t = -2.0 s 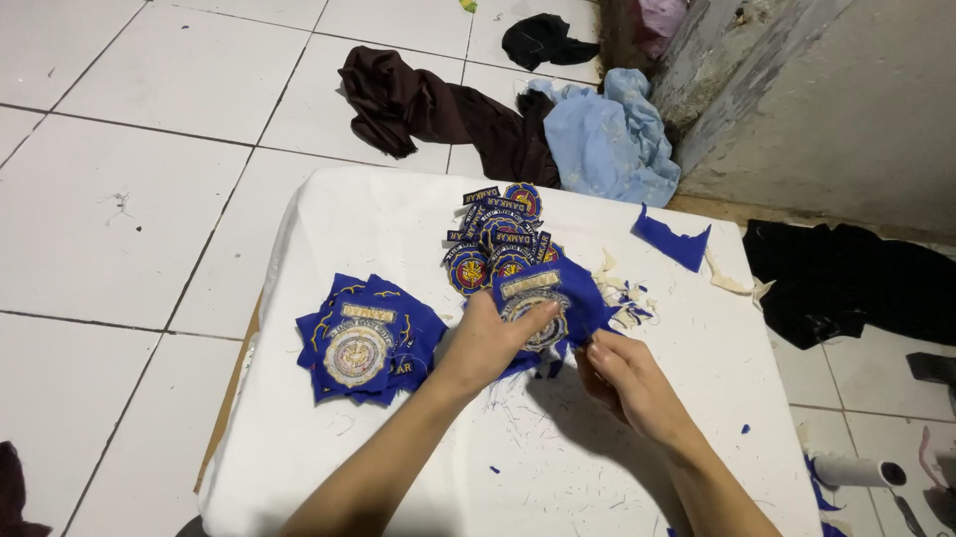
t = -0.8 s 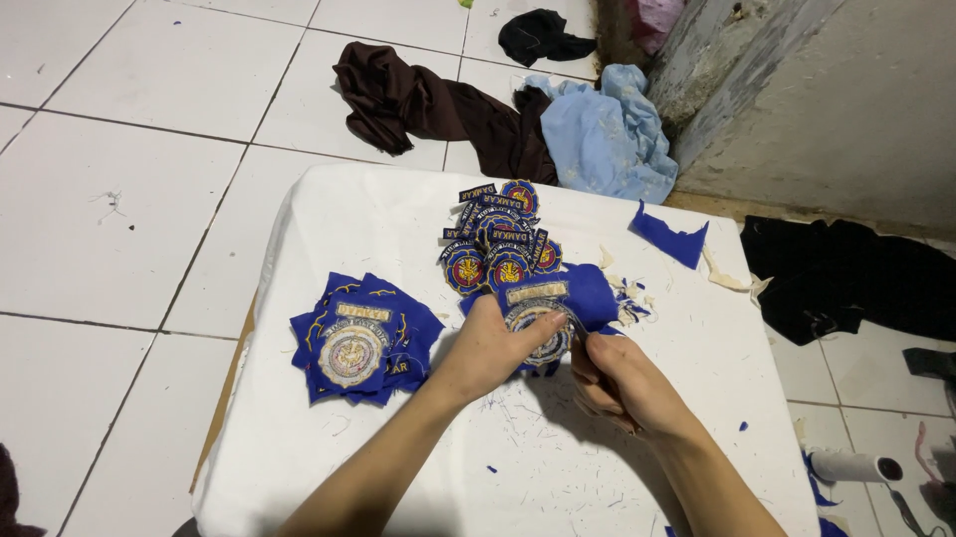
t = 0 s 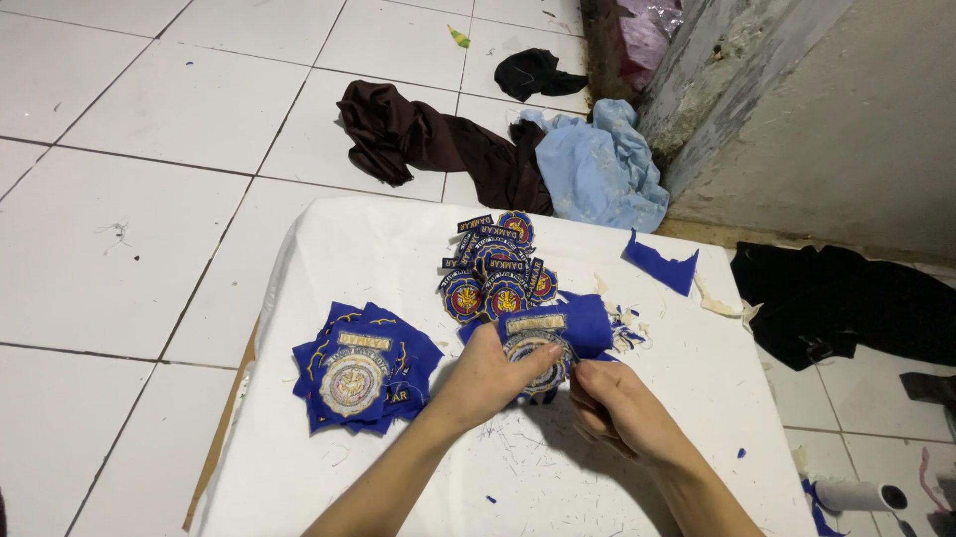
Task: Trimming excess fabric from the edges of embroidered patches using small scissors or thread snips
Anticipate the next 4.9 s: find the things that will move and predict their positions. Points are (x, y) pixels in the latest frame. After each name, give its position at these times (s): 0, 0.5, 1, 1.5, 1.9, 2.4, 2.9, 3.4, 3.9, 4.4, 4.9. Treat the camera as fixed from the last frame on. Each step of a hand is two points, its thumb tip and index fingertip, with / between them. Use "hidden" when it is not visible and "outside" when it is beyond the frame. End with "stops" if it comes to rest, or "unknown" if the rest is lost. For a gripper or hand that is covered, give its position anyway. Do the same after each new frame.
embroidered patch on blue fabric: (538, 351) (541, 355) (542, 359) (541, 359) (541, 359) (541, 360) (543, 361) (542, 357) (547, 381) (547, 382) (550, 389)
left hand: (559, 348)/(559, 338) (556, 346)/(565, 324) (560, 352)/(567, 326) (558, 343)/(561, 315) (559, 345)/(562, 323) (559, 346)/(563, 322) (563, 350)/(567, 332) (548, 331)/(550, 321) (565, 347)/(561, 344) (565, 347)/(555, 342) (573, 357)/(563, 356)
right hand: (578, 363)/(601, 407) (576, 366)/(599, 407) (574, 369)/(599, 409) (572, 371)/(595, 411) (575, 369)/(600, 405) (576, 373)/(595, 413) (574, 372)/(600, 411) (584, 363)/(591, 414) (580, 362)/(592, 422) (578, 361)/(578, 409) (583, 361)/(582, 405)

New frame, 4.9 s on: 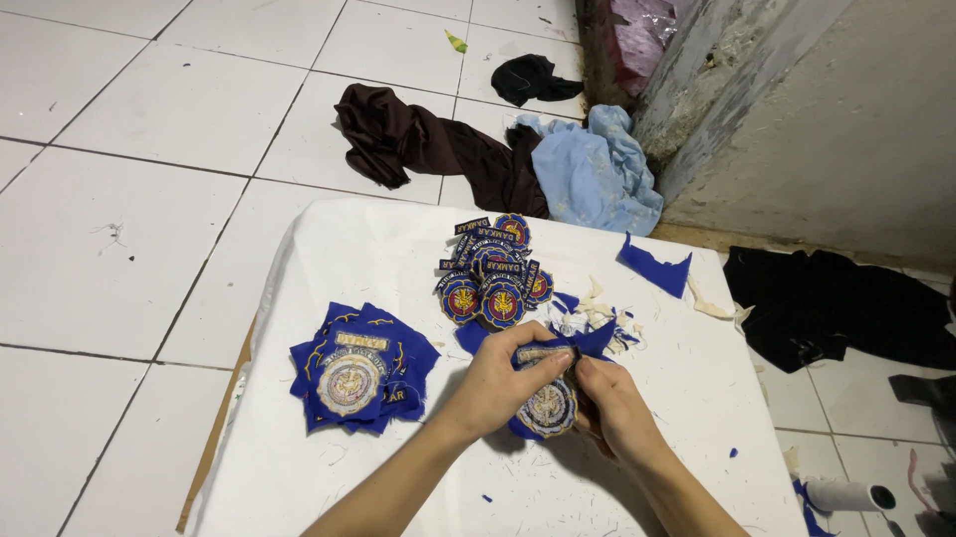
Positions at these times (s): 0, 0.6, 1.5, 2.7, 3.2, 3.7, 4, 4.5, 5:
embroidered patch on blue fabric: (545, 389) (550, 394) (525, 356) (529, 364) (532, 366) (534, 367) (529, 348) (540, 365) (526, 349)
small thread snips: hidden hidden (584, 366) (574, 375) (576, 380) (581, 381) (591, 344) (592, 357) (605, 344)
left hand: (568, 358)/(558, 357) (574, 364)/(566, 363) (543, 353)/(544, 348) (548, 367)/(555, 363) (549, 373)/(557, 368) (552, 373)/(559, 368) (545, 346)/(550, 325) (556, 370)/(546, 368) (547, 344)/(548, 335)
right hand: (578, 362)/(576, 405) (586, 358)/(582, 408) (586, 370)/(595, 403) (581, 375)/(600, 415) (582, 380)/(607, 414) (586, 380)/(609, 419) (595, 345)/(575, 379) (564, 368)/(564, 370) (585, 346)/(574, 333)

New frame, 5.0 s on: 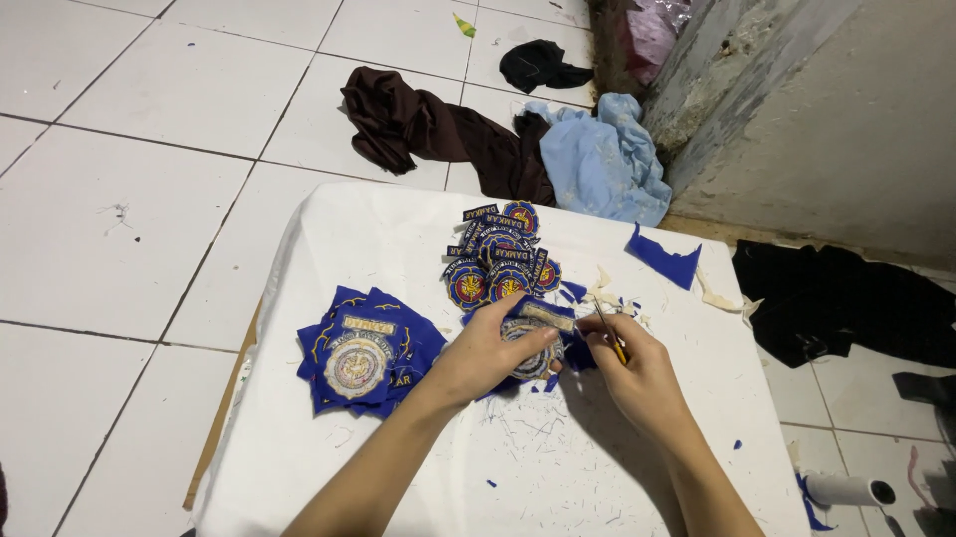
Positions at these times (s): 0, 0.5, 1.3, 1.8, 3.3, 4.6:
embroidered patch on blue fabric: (533, 337) (531, 338) (541, 352) (540, 356) stops
small thread snips: (612, 334) (584, 363) (584, 369) (578, 368) (575, 362) (573, 361)
left hand: (555, 333)/(556, 325) (553, 330)/(559, 332) (561, 349)/(562, 355) (560, 344)/(557, 344) (555, 344)/(550, 346) (560, 352)/(562, 350)
right hand: (592, 336)/(581, 323) (575, 375)/(590, 386) (578, 376)/(600, 395) (573, 379)/(605, 393) (568, 374)/(586, 391) (569, 368)/(581, 387)

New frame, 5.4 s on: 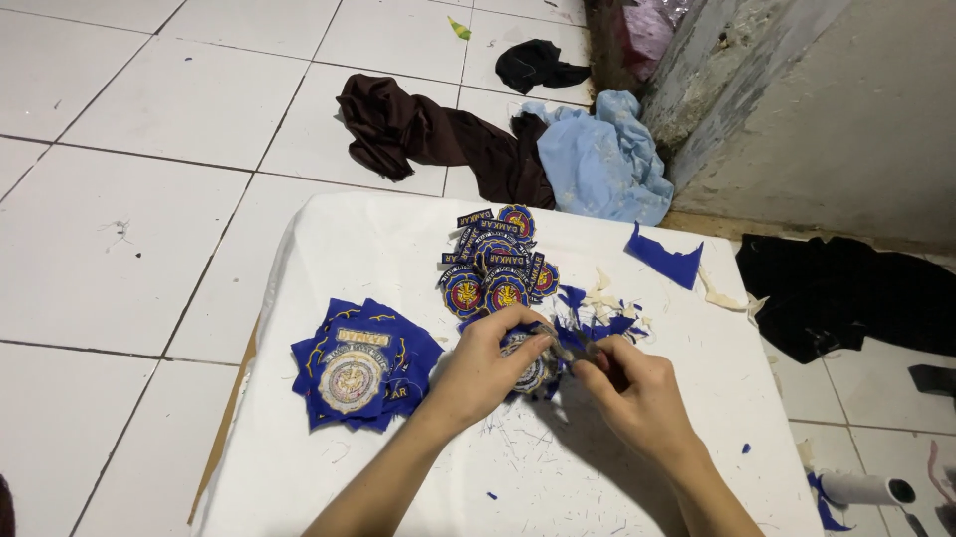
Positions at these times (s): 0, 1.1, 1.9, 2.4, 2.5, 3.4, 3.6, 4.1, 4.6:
embroidered patch on blue fabric: (530, 358) (540, 373) (553, 377) (560, 339) (562, 331) (563, 335) (560, 338) (527, 322) (533, 323)
small thread snips: (575, 352) (579, 361) (616, 355) (614, 355) (625, 351) (629, 339) (625, 341) (584, 356) (584, 360)
left hand: (546, 336)/(547, 334) (558, 359)/(565, 355) (559, 357)/(567, 353) (539, 322)/(538, 309) (536, 317)/(526, 291) (563, 322)/(568, 342) (601, 358)/(582, 349) (554, 324)/(546, 343) (553, 334)/(557, 343)
right hand: (580, 366)/(599, 379) (574, 366)/(585, 391) (581, 354)/(580, 348) (583, 361)/(576, 353) (591, 349)/(585, 330) (589, 347)/(594, 361) (585, 353)/(596, 376) (575, 361)/(572, 362) (570, 367)/(594, 392)

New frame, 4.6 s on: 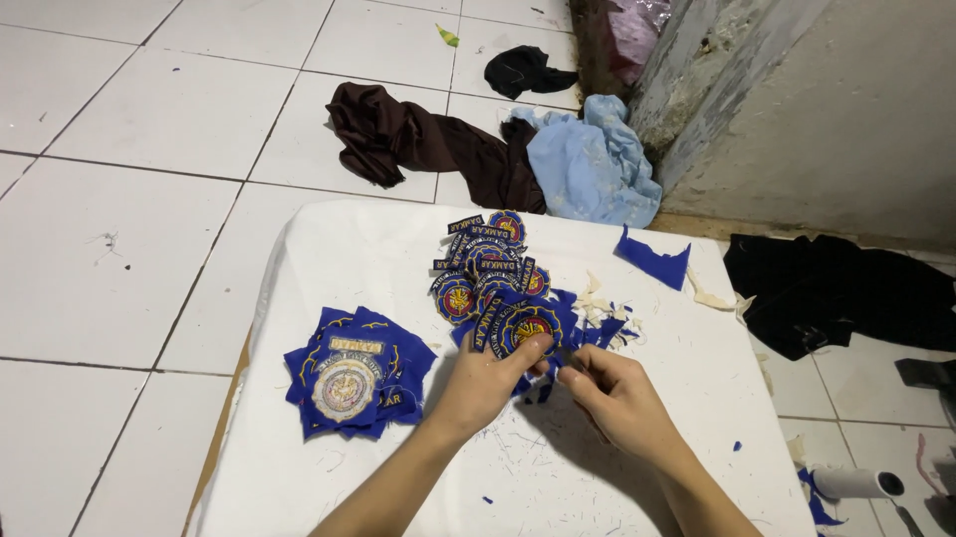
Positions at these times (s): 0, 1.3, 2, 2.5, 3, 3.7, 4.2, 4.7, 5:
left hand: (545, 338)/(549, 346) (550, 340)/(550, 333) (552, 341)/(549, 320) (553, 343)/(550, 340) (553, 346)/(552, 330) (554, 345)/(556, 342) (552, 343)/(558, 336) (553, 345)/(561, 336) (550, 346)/(553, 340)

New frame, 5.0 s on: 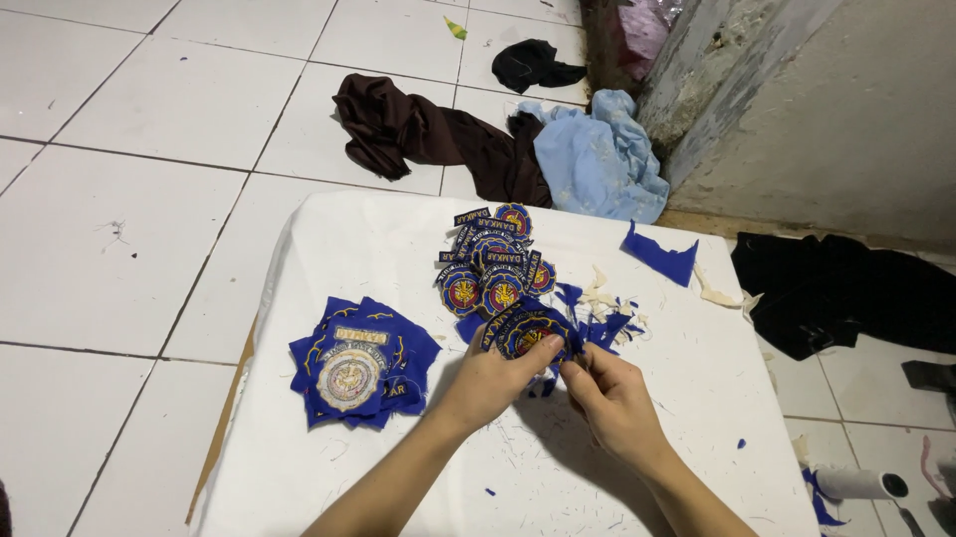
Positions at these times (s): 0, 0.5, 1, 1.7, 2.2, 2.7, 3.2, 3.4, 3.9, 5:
left hand: (556, 339)/(559, 334) (557, 339)/(565, 335) (561, 344)/(570, 336) (564, 343)/(571, 326) (554, 334)/(549, 347) (553, 337)/(560, 332) (559, 338)/(567, 331) (561, 341)/(569, 331) (563, 341)/(568, 324) (558, 351)/(551, 360)

